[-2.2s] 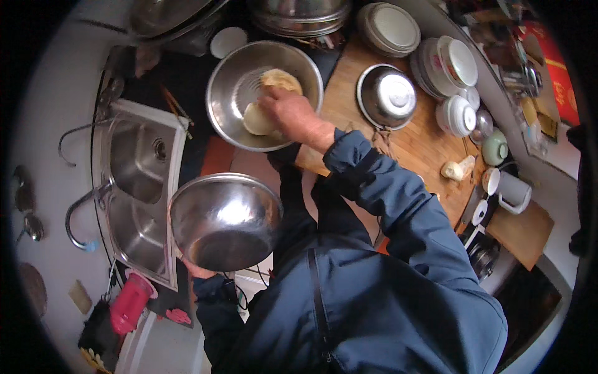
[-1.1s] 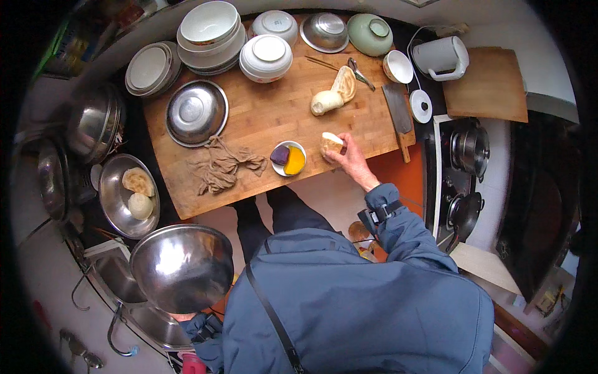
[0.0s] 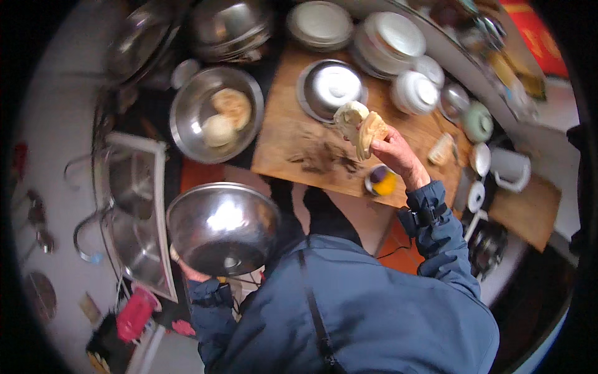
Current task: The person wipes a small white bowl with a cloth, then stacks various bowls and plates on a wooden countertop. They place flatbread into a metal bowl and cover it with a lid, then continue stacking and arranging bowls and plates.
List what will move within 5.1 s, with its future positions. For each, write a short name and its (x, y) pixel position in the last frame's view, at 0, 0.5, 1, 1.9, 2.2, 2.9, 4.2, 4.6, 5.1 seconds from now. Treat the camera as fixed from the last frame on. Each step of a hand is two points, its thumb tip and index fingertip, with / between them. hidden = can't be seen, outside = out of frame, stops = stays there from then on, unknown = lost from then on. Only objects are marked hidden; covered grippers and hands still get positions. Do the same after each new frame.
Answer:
large deep steel bowl: (222, 229) (202, 236) (202, 232) (224, 217) (234, 221) (204, 221) (211, 110) (211, 111) (183, 116)
steel colander bowl: (217, 115) (217, 115) (217, 115) (217, 115) (217, 115) (217, 115) (217, 115) (229, 158) (228, 105)
small flatbread piece: (371, 134) (206, 114) (232, 93) (233, 100) (233, 100) (233, 100) hidden hidden hidden
white steamed bun piece: (350, 119) (199, 102) (202, 99) (202, 99) (202, 99) (202, 99) hidden hidden hidden
half flatbread: (441, 149) (441, 149) (441, 149) (437, 148) (439, 147) (202, 114) hidden hidden hidden
left hand: (184, 248)/(186, 234) (177, 258)/(179, 244) (172, 257)/(184, 243) (176, 227)/(186, 216) (176, 237)/(187, 224) (162, 244)/(177, 224) (172, 133)/(178, 122) (178, 145)/(184, 130) (150, 148)/(160, 136)
right hand: (371, 142)/(355, 123) (211, 124)/(208, 108) (232, 103)/(236, 87) (434, 153)/(440, 155) (440, 150)/(446, 148) (209, 123)/(206, 104) (256, 87)/(260, 74) (258, 113)/(268, 89) (226, 124)/(240, 99)

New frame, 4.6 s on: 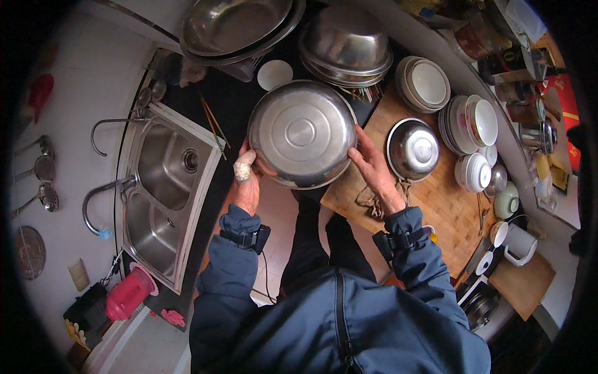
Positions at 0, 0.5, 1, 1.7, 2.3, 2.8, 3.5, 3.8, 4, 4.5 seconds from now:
large deep steel bowl: (302, 133) (289, 128) (283, 124) (263, 126) (243, 136) (278, 117) stops
steel colander bowl: (305, 186) (320, 132) (296, 170) (292, 175) stops
shallow steel basin: (236, 22) (236, 22) (236, 22) (236, 22) (236, 22) (236, 22) (227, 17) (202, 114) (205, 150) (318, 187)
left hand: (249, 152)/(253, 135) (213, 143)/(226, 133) (217, 142)/(225, 126) (229, 144)/(232, 128) (222, 145)/(224, 133) (206, 196)/(209, 176) (203, 203)/(205, 177) (191, 214)/(196, 167) (204, 212)/(201, 205) (273, 231)/(270, 216)
right hand: (348, 152)/(357, 127) (311, 150)/(327, 126) (314, 143)/(329, 119) (337, 124)/(344, 101) (338, 118)/(340, 104) (285, 67)/(278, 41) (284, 51)/(277, 41) (293, 142)/(276, 133) (289, 192)/(267, 178) (389, 219)/(376, 184)

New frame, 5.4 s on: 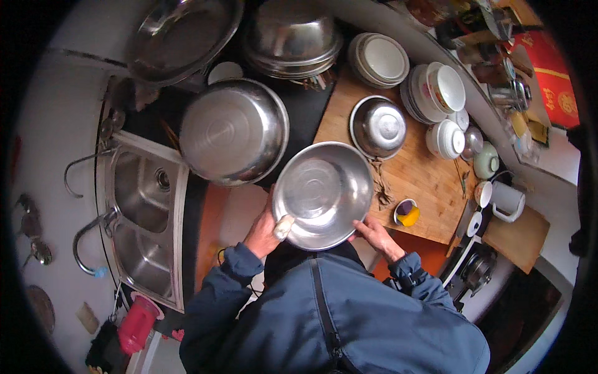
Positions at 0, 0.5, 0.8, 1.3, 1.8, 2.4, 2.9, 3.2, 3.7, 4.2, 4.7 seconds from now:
large deep steel bowl: (233, 131) (233, 131) (206, 141) (199, 150) (91, 124) (167, 26) (174, 22) (174, 22) (173, 23) (179, 18) (179, 18)
steel colander bowl: (283, 136) (283, 136) (252, 181) (242, 195) (172, 175) (199, 76) (198, 74) (196, 73) (188, 74) hidden hidden
shallow steel basin: (323, 195) (343, 181) stops
left hand: (292, 220)/(277, 187) (271, 219)/(274, 198) (194, 177)/(189, 160) (192, 188)/(185, 165) (110, 179)/(101, 151) (132, 57)/(144, 48) (133, 57)/(140, 48) (129, 52)/(140, 44) (132, 53)/(137, 43) (212, 161)/(213, 138) (301, 207)/(299, 200)
right hand: (354, 221)/(347, 220) (385, 196)/(377, 198) (289, 128)/(301, 93) (267, 146)/(282, 108) (188, 99)/(218, 39) outside/(232, 3) outside/(229, 2) outside outside (352, 72)/(344, 59) (388, 203)/(382, 206)

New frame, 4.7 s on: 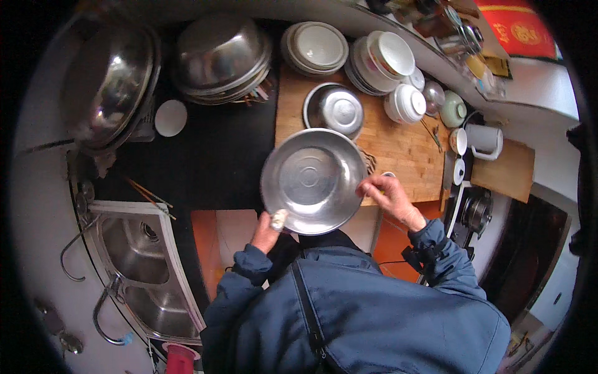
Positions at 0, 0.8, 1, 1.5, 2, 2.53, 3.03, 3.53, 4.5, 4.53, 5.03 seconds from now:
shallow steel basin: (314, 181) (190, 177) stops
small bowl with purple and yellow food: (389, 177) (389, 177) (387, 187) (385, 187) (396, 182) (413, 124) (418, 127) stops
pair of wooden chopsticks: (431, 134) (431, 134) (431, 134) (431, 134) (431, 134) (431, 134) (420, 131) (428, 154) (366, 198) (362, 198) (352, 198)
left hand: (284, 215)/(281, 208) (195, 216)/(197, 204) (193, 220)/(201, 207) (234, 233)/(233, 219) (295, 200)/(289, 171) (293, 201)/(281, 168) unknown
right hand: (365, 186)/(361, 190) (379, 207)/(402, 177) (371, 203)/(389, 171) (373, 201)/(384, 166) (381, 190)/(399, 159) (399, 130)/(416, 105) (419, 138)/(422, 134) (424, 152)/(425, 154) (363, 204)/(356, 205) (361, 205)/(354, 207) (350, 203)/(345, 210)

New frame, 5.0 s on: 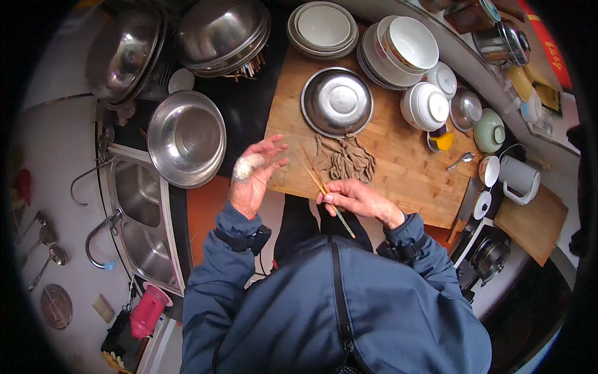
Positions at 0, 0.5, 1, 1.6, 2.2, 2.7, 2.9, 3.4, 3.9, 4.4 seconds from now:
pair of wooden chopsticks: (327, 194) (301, 183) (333, 180) (293, 63) (291, 72) (267, 53) hidden hidden hidden hidden
brown cloth: (346, 159) (346, 159) (346, 159) (346, 159) (346, 159) (346, 159) (346, 159) (346, 171) (424, 169) (424, 169)
left hand: (263, 161)/(274, 146) (291, 171)/(302, 165) (312, 189)/(320, 177) (289, 173)/(277, 138) (290, 174)/(279, 139) (288, 173)/(277, 139) (288, 172)/(277, 139) (276, 170)/(267, 137) (266, 167)/(258, 135) (271, 170)/(260, 138)
right hand: (324, 199)/(320, 206) (324, 199)/(319, 194) (340, 181)/(343, 183) (304, 79)/(301, 92) (309, 88)/(303, 102) (264, 52)/(272, 64) (300, 82)/(303, 84) (342, 187)/(335, 169) (421, 152)/(456, 144) (428, 147)/(461, 138)

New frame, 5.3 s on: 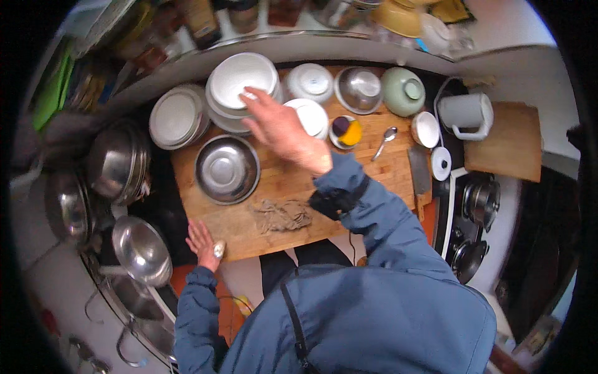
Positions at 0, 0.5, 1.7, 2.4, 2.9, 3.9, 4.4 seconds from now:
white bowl with orange flower pattern: (243, 80) (241, 83) (260, 239) (298, 221) (359, 132) (343, 130) (350, 131)
left hand: (221, 242)/(199, 221) (219, 244)/(197, 222) (238, 260)/(239, 226) (282, 238)/(292, 217) (242, 236)/(227, 211) unknown
right hand: (248, 122)/(243, 100) (242, 115)/(241, 111) (281, 219)/(275, 227) (305, 237)/(300, 191) (358, 141)/(374, 113) (339, 137)/(355, 109) (347, 140)/(363, 112)

